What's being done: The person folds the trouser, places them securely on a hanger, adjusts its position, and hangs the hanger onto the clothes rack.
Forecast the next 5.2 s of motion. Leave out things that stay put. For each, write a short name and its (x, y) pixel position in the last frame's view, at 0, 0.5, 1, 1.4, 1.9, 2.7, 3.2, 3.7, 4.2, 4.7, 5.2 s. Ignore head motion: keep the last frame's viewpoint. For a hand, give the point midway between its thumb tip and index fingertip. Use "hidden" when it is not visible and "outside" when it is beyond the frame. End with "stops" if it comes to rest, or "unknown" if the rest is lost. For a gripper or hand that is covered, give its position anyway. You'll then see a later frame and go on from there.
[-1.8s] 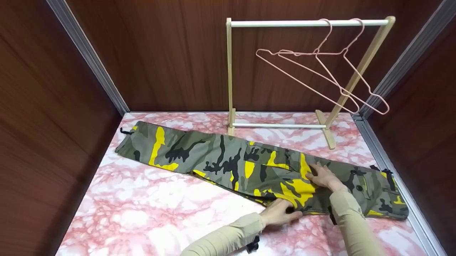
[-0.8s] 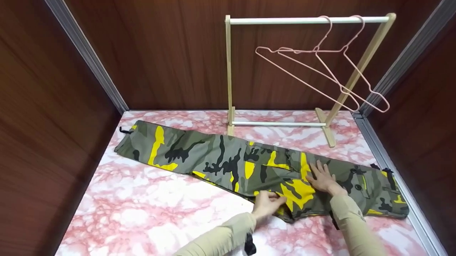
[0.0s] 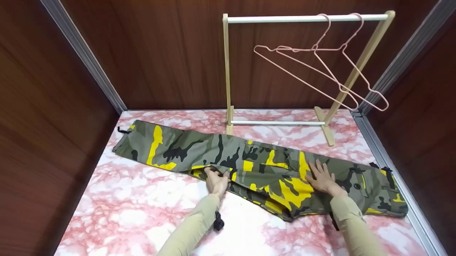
camouflage trousers: (259, 170) (259, 169) (259, 171) (259, 171) (259, 171) (252, 183) (252, 184) (253, 187) stops
left hand: (225, 167) (268, 181) (287, 205) (286, 213) (263, 176) (249, 195) (247, 156) (245, 154) (253, 154) stops
right hand: (311, 167) (303, 173) (299, 188) (299, 194) (313, 184) (320, 190) (319, 165) (316, 168) (316, 162) (320, 163) (324, 163)

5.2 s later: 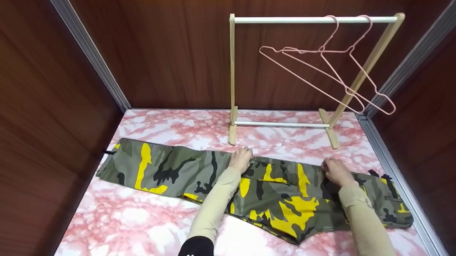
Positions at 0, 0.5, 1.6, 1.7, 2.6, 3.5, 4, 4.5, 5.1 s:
left hand: (253, 154) (254, 155) (284, 186) (284, 186) (300, 227) (301, 239) (304, 241) (306, 241) (305, 236)
right hand: (328, 167) (329, 165) (372, 174) (372, 175) (333, 170) stops

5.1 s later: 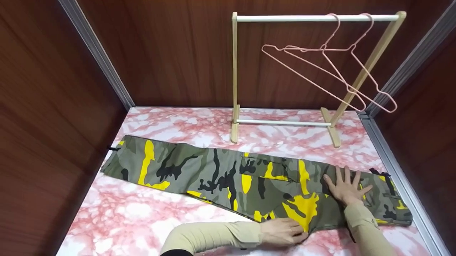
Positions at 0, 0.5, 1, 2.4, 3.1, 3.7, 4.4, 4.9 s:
left hand: (305, 232) (295, 228) (276, 225) (197, 158) (179, 154) (135, 170) (131, 173) (131, 165)

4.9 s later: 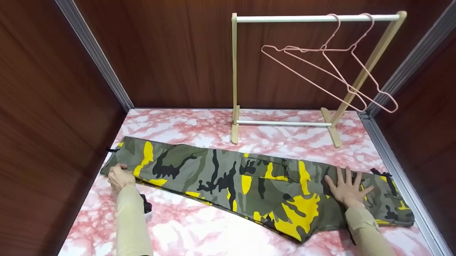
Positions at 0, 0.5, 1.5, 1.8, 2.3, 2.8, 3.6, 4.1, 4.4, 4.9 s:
camouflage trousers: (256, 186) (257, 186) (259, 198) stops

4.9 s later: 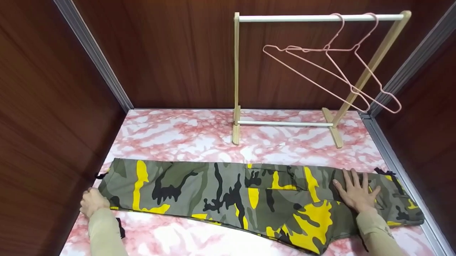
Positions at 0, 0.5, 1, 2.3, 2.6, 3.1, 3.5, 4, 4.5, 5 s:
left hand: (102, 193) (101, 193) (146, 172) (164, 169) (145, 169) (146, 168) (124, 175) (108, 190) (101, 191) (102, 193)

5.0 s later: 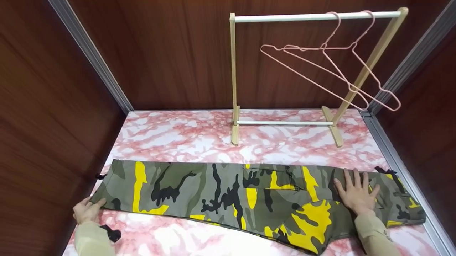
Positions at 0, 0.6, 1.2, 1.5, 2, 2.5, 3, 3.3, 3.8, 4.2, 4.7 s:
left hand: (103, 195) (96, 193) (100, 196) (101, 199) (132, 176) (133, 174) (116, 180) (112, 183) (111, 185) (106, 186) unknown

